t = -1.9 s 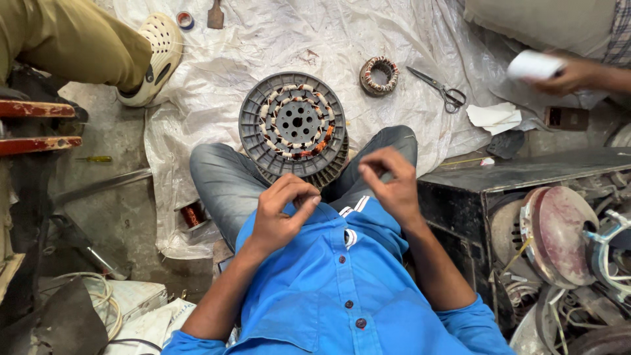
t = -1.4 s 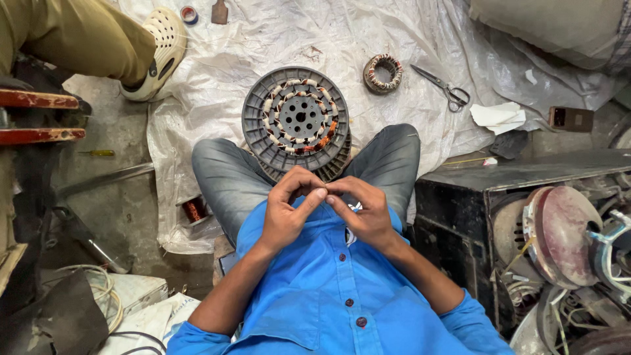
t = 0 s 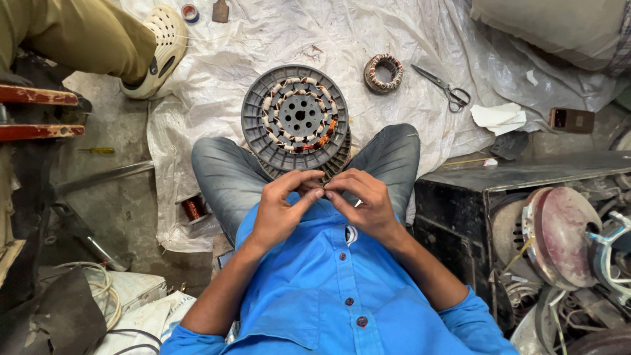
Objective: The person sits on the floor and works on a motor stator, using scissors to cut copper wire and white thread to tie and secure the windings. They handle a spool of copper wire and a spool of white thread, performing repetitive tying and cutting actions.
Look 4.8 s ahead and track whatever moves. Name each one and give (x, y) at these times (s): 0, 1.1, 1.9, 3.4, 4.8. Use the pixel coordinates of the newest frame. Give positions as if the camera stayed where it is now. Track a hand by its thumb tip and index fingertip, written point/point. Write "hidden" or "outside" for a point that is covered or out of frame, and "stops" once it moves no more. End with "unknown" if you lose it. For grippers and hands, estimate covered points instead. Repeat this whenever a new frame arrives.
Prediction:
thin copper wire piece: (324, 188) (326, 189) (330, 193) (334, 198) (333, 204)
left hand: (320, 193)/(321, 173) (319, 192)/(323, 189) (326, 199)/(326, 194) (329, 211)/(329, 202) (329, 214)/(326, 207)
right hand: (329, 194)/(330, 186) (330, 194)/(332, 187) (333, 195)/(336, 188) (335, 196)/(335, 198) (337, 203)/(339, 204)

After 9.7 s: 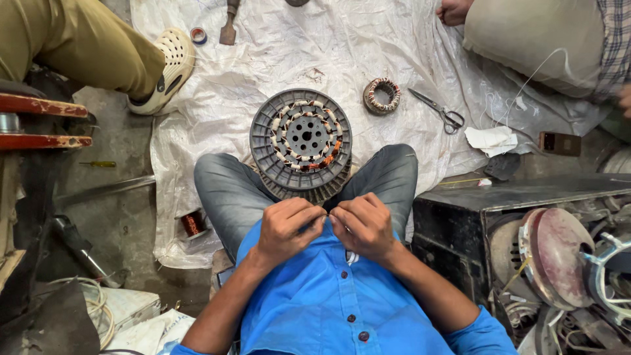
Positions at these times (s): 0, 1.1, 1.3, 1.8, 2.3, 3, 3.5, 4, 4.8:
thin copper wire piece: (327, 214) (329, 210) (330, 212) (328, 207) (327, 209) (331, 215) (326, 208) (341, 216) (335, 209)
left hand: (323, 219)/(320, 212) (323, 216)/(321, 210) (325, 217)/(322, 211) (322, 215)/(320, 209) (324, 221)/(320, 217) (327, 224)/(325, 219) (323, 213)/(321, 209) (335, 217)/(336, 211) (331, 211)/(330, 206)
right hand: (334, 218)/(337, 212) (334, 216)/(336, 210) (333, 214)/(334, 208) (337, 206)/(332, 213) (337, 209)/(337, 202) (338, 216)/(339, 212) (368, 177)/(363, 176) (536, 99)/(535, 83) (596, 60)/(577, 53)

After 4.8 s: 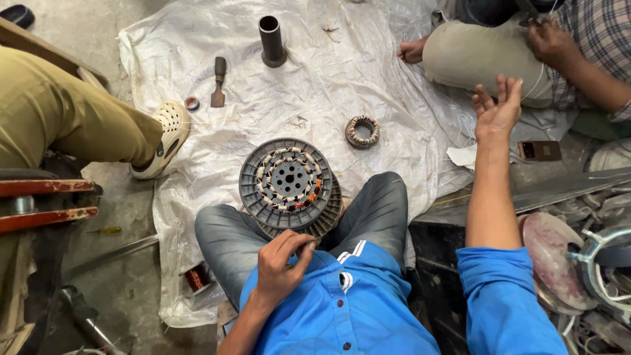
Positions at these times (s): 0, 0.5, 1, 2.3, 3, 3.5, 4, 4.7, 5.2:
left hand: (312, 243)/(310, 239) (314, 246)/(313, 243) (317, 251)/(315, 248) (257, 107)/(258, 108) (302, 97)/(301, 95) (310, 88)/(309, 82) unknown
right hand: (526, 76)/(511, 72) (464, 89)/(466, 92) (470, 86)/(470, 92) (315, 113)/(310, 112) (233, 124)/(241, 122) (243, 118)/(252, 123) (242, 114)/(250, 120) (242, 116)/(251, 121) (244, 119)/(252, 123)

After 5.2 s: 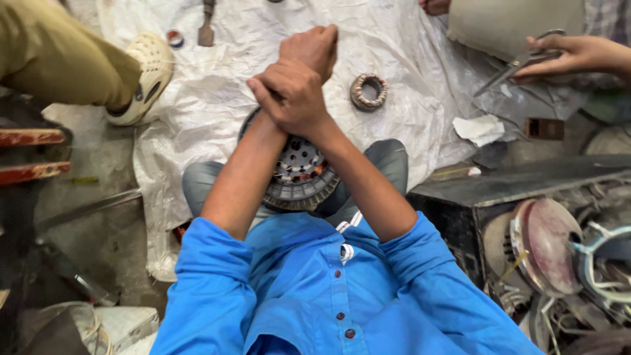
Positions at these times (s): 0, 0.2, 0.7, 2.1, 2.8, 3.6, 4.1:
metal scissors: (519, 64) (519, 64) (529, 78) (379, 190) (361, 217) (352, 218) (375, 212)
thin copper wire piece: hidden hidden hidden (313, 201) (311, 193) (322, 194) (300, 181)
left hand: (331, 42)/(326, 41) (334, 47)/(330, 47) (349, 50)/(347, 48) (308, 208)/(309, 203) (303, 201)/(303, 194) (319, 201)/(318, 196) (295, 188)/(296, 183)
right hand: (247, 82)/(255, 87) (269, 115)/(269, 106) (504, 107)/(511, 77) (388, 217)/(382, 204) (351, 262)/(364, 206) (347, 261)/(355, 211) (359, 235)/(370, 193)

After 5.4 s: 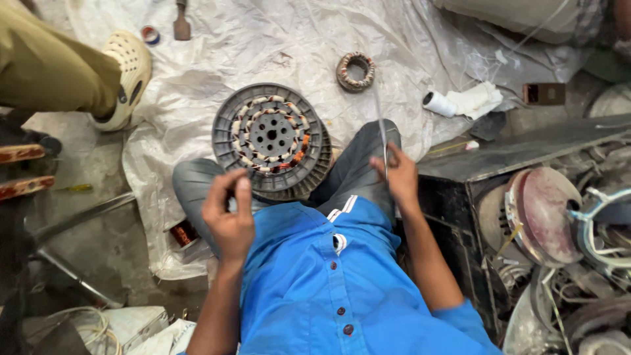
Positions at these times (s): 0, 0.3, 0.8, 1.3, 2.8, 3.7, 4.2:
metal scissors: (384, 148) (403, 94) (363, 96) stops
white thread spool: (440, 104) (440, 104) (457, 90) (438, 98) (299, 285) (93, 284) (215, 253)
left hand: (244, 179)/(245, 171) (282, 200)/(283, 193) (275, 215)/(274, 208) (275, 219)/(274, 214) (317, 264)/(300, 238) (91, 313)/(76, 255) (242, 274)/(214, 246)
right hand: (372, 159)/(387, 142) (392, 101)/(407, 91) (423, 84)/(428, 66) (427, 108)/(438, 98) (326, 237)/(298, 210) (468, 124)/(474, 114) (364, 246)/(354, 244)

